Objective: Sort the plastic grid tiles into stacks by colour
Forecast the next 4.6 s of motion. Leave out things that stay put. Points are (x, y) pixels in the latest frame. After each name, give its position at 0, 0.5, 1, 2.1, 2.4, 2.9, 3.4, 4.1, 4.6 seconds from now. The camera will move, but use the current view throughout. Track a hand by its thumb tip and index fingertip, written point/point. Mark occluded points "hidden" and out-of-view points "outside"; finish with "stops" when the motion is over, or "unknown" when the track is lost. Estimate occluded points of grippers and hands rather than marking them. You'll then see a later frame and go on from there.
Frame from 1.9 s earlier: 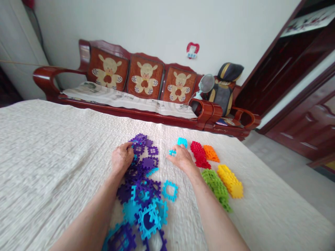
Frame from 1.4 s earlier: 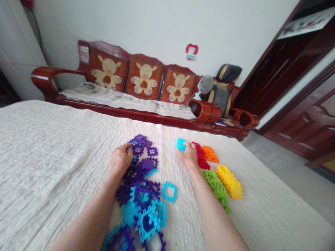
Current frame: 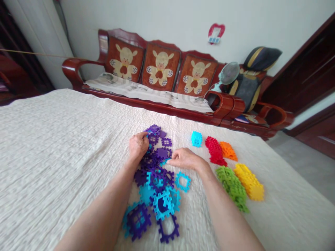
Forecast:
light blue triangular tile: (164, 163) (166, 150) (175, 160) stops
light blue square frame tile: (183, 182) (183, 182) (183, 182) (189, 157) (190, 153) (197, 141) stops
right hand: (169, 163)/(175, 165) (167, 152)/(169, 152) (178, 162)/(177, 156) (191, 162)/(186, 153) (193, 157)/(187, 147) (198, 148)/(197, 136) (180, 149)/(176, 140) (180, 150)/(175, 144) (180, 150)/(174, 144)

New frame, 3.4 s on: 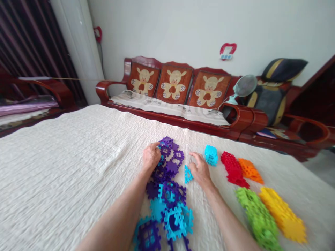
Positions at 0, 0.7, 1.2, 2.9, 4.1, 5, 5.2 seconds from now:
light blue square grid tile: (160, 147) (159, 145) (162, 144) (212, 157) (213, 159) (213, 159) hidden
light blue square frame tile: (161, 161) (161, 161) (161, 161) (161, 161) (169, 148) (190, 159) (208, 156)
left hand: (156, 148)/(159, 144) (160, 146)/(160, 143) (161, 146)/(160, 144) (154, 138)/(155, 136) (164, 146)/(164, 146) (176, 153)/(181, 153) (172, 146)/(176, 144)
right hand: (193, 163)/(188, 153) (193, 164)/(187, 157) (193, 164)/(186, 157) (217, 160)/(215, 153) (190, 158)/(186, 152) (188, 161)/(189, 150) (206, 160)/(206, 150)

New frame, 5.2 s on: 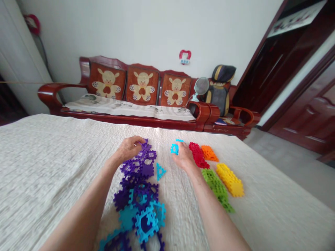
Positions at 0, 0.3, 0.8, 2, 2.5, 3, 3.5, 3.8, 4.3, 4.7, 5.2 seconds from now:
light blue square frame tile: (147, 224) (147, 224) (147, 224) (145, 222) (180, 163) (180, 154) (175, 155) stops
light blue square frame tile: (138, 197) (138, 197) (138, 197) (138, 197) (138, 197) (138, 197) (138, 197) (138, 198) (136, 199) (137, 189) (178, 172)
purple lattice tile: (149, 193) (149, 193) (149, 193) (149, 193) (149, 193) (149, 193) (149, 193) (149, 193) (151, 190) (153, 188) (155, 185)
left hand: (140, 147)/(145, 144) (140, 148)/(146, 145) (134, 144)/(139, 142) (117, 164)/(122, 159) stops
right hand: (175, 153)/(174, 144) (183, 156)/(178, 144) (167, 168)/(166, 161) (156, 229)/(143, 226) (184, 164)/(181, 157) (184, 154)/(181, 148) (141, 194)/(137, 182) (142, 199)/(136, 184) (136, 206)/(131, 189) (137, 195)/(134, 179) (176, 173)/(177, 162)

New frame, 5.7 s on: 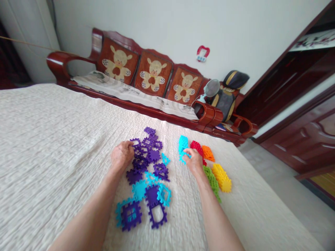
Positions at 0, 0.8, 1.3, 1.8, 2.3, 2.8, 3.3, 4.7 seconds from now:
solid light blue square tile: (139, 190) (139, 190) (139, 190) (135, 188) (175, 166) (179, 158) (183, 151) (184, 152)
light blue square frame tile: (125, 211) (125, 211) (125, 211) (125, 211) (125, 211) (125, 211) (125, 211) (126, 203)
right hand: (186, 156)/(183, 152) (180, 154)/(176, 149) (146, 186)/(141, 182) (139, 193)/(132, 192) (178, 162)/(173, 159) (179, 163)/(176, 152) (184, 158)/(183, 145) (130, 195)/(127, 195)

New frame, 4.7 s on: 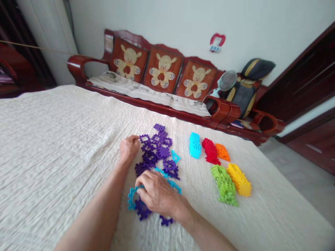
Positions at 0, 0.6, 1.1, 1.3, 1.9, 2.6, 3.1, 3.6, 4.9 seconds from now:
light blue square frame tile: (136, 198) (186, 169) (187, 170) (194, 156) (195, 153) (195, 153) hidden hidden hidden
light blue square frame tile: (175, 187) (175, 187) (175, 187) (175, 187) (175, 187) (175, 191) (196, 159) stops
right hand: (140, 190)/(137, 190) (195, 173)/(188, 168) (187, 173)/(184, 161) (194, 162)/(192, 150) (187, 168)/(184, 159) (177, 200)/(174, 181) (195, 164)/(195, 153) (178, 172)/(176, 171) (174, 190)/(169, 189)

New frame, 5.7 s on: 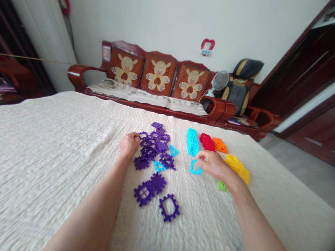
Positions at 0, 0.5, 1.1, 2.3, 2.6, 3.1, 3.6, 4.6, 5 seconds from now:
light blue triangular tile: (173, 151) (173, 151) (173, 151) (173, 151) (173, 151) (171, 148) (174, 156) (193, 155) (196, 159)
light blue square frame tile: (196, 167) (196, 174) (185, 168) (193, 149) (193, 150) (193, 150) (193, 150) hidden hidden
right hand: (198, 161)/(196, 163) (200, 166)/(198, 170) (190, 167)/(187, 159) (194, 157)/(188, 144) (183, 158)/(173, 149) (176, 160)/(168, 154) (179, 158)/(171, 153) (198, 154)/(190, 152) (175, 164)/(167, 163)

